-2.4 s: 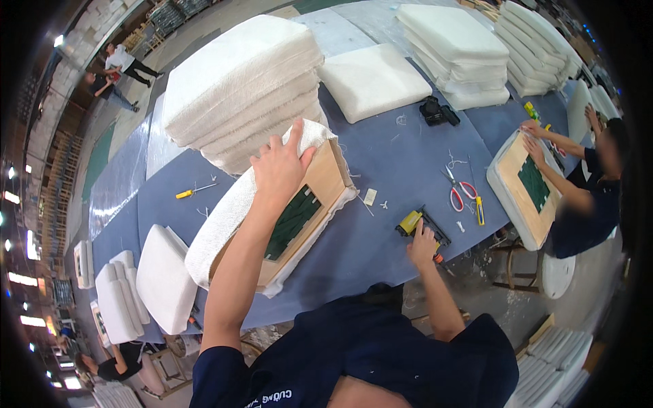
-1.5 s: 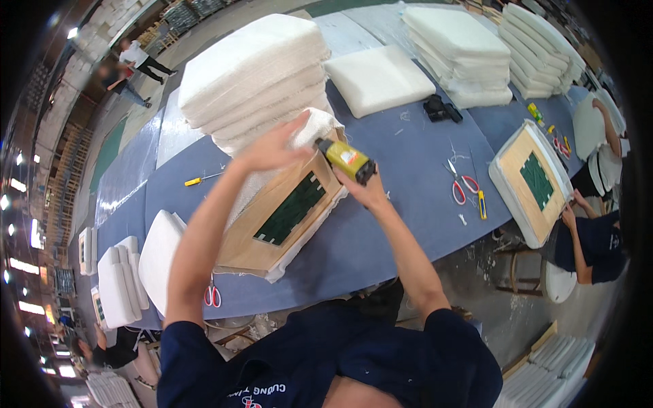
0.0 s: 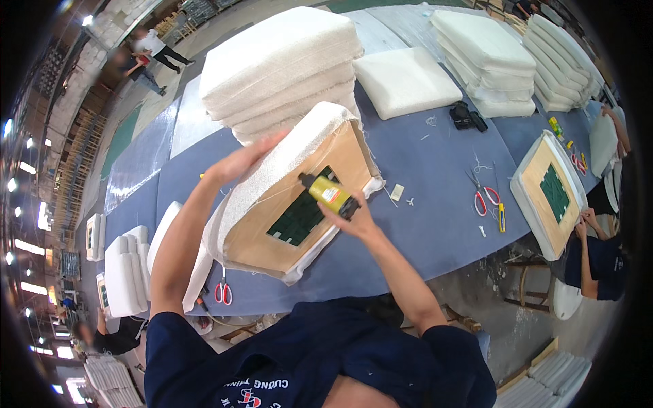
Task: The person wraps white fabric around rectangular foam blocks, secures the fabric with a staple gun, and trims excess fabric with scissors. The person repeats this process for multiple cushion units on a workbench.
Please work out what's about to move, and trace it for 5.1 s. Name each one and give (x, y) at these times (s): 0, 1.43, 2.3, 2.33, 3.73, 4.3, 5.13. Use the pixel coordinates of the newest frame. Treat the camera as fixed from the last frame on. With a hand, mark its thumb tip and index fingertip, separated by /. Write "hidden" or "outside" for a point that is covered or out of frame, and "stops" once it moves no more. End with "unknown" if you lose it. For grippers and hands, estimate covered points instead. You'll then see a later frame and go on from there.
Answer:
yellow and black pneumatic staple gun: (331, 195) (314, 222) (286, 209) (285, 212) (272, 248) (258, 249) (269, 279)
left hand: (276, 148)/(285, 131) (248, 165)/(262, 154) (260, 196)/(267, 159) (260, 196)/(267, 159) (224, 218)/(225, 190) (230, 241)/(229, 207) (239, 275)/(219, 219)
right hand: (317, 209)/(324, 192) (305, 234)/(312, 211) (281, 217)/(287, 202) (280, 218)/(285, 204) (269, 260)/(272, 240) (260, 262)/(261, 237) (281, 289)/(273, 260)

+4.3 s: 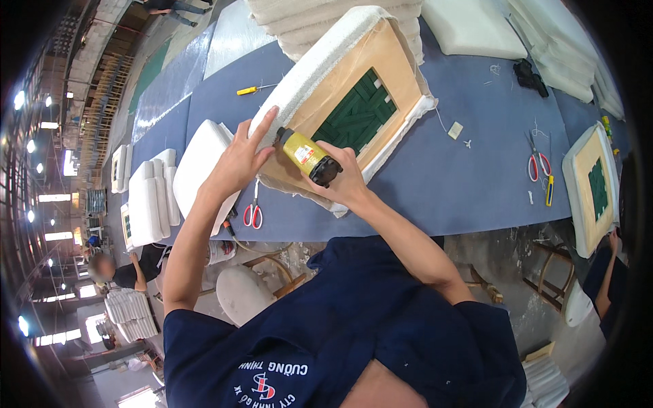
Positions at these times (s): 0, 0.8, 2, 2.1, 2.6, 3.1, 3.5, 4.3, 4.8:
white fabric-covered cushion with wooden base and green webbing: (342, 110) (345, 109) (361, 93) (367, 90) (384, 111) (372, 109) (387, 115) (380, 125) (357, 101)
yellow and black pneumatic staple gun: (308, 156) (318, 195) (505, 160) stops
small cream card: (455, 131) (455, 131) (455, 131) hidden hidden hidden hidden (469, 74) (490, 122)
left hand: (271, 150)/(274, 109) (277, 189)/(261, 119) (378, 108)/(358, 20) (399, 103)/(396, 34) (425, 116)/(460, 71) (460, 103)/(446, 51) (467, 108)/(446, 52) (465, 118)/(447, 60) (405, 27)/(381, 4)
right hand: (304, 176)/(310, 146) (325, 211)/(321, 175) (441, 103)/(466, 77) (451, 125)/(453, 124) (476, 110)/(463, 119) (450, 119)/(442, 129) (458, 136)/(457, 129) (467, 80)/(480, 95) (495, 129)/(502, 128)

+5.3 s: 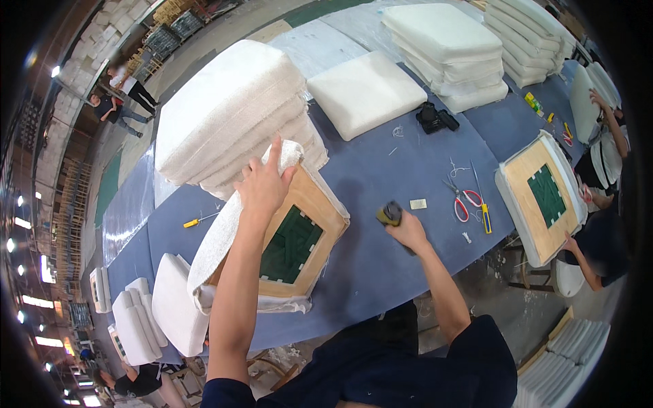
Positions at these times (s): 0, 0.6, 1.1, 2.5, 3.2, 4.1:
white fabric-covered cushion with wooden base and green webbing: (276, 235) (278, 242) (261, 248) (268, 248) (265, 256) (259, 254)
yellow and black pneumatic staple gun: (393, 217) (334, 191) (305, 256) (299, 252) (277, 291) (258, 316)
left hand: (293, 172)/(278, 141) (292, 185)/(281, 145) (245, 187)/(253, 168) (272, 215)/(276, 171) (264, 222)/(263, 188) (231, 234)/(227, 204)
right hand: (390, 232)/(397, 209) (322, 210)/(325, 196) (298, 256)/(300, 237) (301, 233)/(302, 222) (303, 232)/(303, 227) (288, 268)/(289, 258)

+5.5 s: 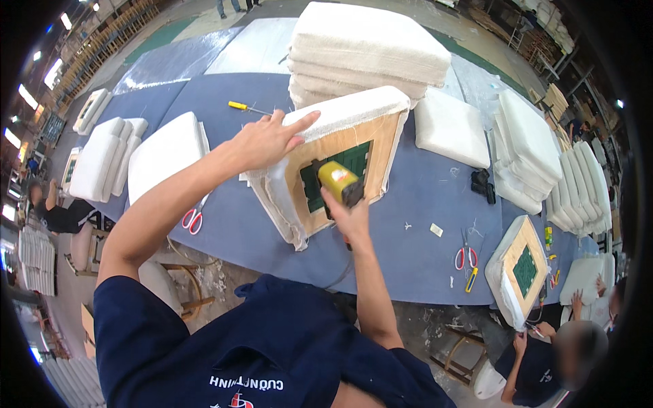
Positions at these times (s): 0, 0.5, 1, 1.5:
yellow and black pneumatic staple gun: (339, 183) (330, 180) (330, 189) (316, 190)
left hand: (301, 142)/(319, 116) (300, 154)/(330, 122) (284, 149)/(303, 126) (274, 165)/(306, 133)
right hand: (324, 191)/(330, 181) (309, 186)/(313, 184) (313, 196)/(318, 191) (294, 195)/(301, 193)

